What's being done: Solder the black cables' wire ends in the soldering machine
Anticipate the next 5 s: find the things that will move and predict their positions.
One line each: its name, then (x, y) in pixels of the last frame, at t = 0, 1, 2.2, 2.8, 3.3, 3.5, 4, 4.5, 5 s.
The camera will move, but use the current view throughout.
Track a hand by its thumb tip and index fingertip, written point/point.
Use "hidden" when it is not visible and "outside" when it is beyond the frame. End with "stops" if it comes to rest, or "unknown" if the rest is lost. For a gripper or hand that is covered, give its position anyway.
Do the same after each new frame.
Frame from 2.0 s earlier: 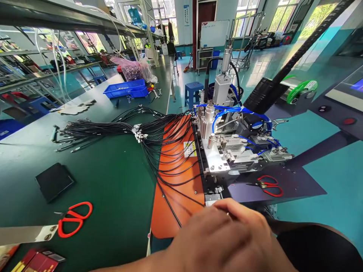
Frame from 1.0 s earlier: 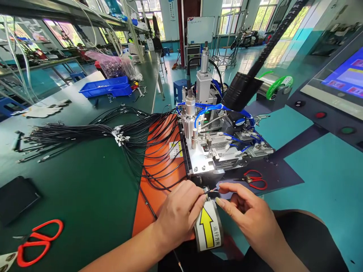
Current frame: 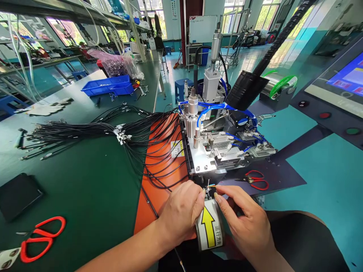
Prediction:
right hand: (221, 196)/(216, 190) (222, 197)/(215, 191) (223, 196)/(220, 193) (223, 198)/(218, 195) (218, 196)/(216, 200) (216, 196)/(213, 201) (222, 189)/(219, 194) (218, 186)/(220, 202) (216, 184)/(218, 195)

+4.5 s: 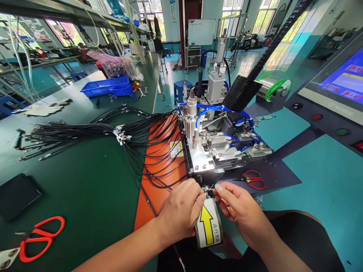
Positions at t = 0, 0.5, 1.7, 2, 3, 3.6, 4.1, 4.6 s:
left hand: (202, 195)/(200, 202) (202, 195)/(202, 200) (197, 195)/(206, 192) (196, 194)/(206, 192) stops
right hand: (216, 185)/(218, 201) (215, 184)/(216, 194) (212, 184)/(212, 193) (212, 184)/(212, 192) (212, 184)/(211, 192) (210, 188)/(212, 196) (212, 185)/(214, 194) (212, 183)/(210, 188)

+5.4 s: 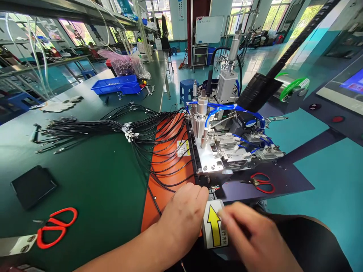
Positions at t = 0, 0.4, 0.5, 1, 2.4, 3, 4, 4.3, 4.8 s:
black cable with stripped wire ends: (154, 199) (153, 202) (162, 184) (165, 185) (165, 184) (164, 185) (163, 187) (160, 189) (160, 189)
left hand: (199, 205)/(203, 209) (205, 204)/(207, 210) (209, 203)/(211, 207) (213, 205)/(216, 206) (207, 197)/(205, 206) (209, 202)/(209, 207) (211, 199)/(211, 204) (202, 196)/(212, 191) (201, 197)/(212, 193)
right hand: (215, 218)/(214, 228) (187, 254)/(185, 270) (200, 233)/(201, 254) (227, 204)/(224, 192) (225, 206)/(219, 192) (222, 202)/(219, 202) (221, 187)/(221, 198) (218, 184)/(218, 193) (217, 183)/(216, 191)

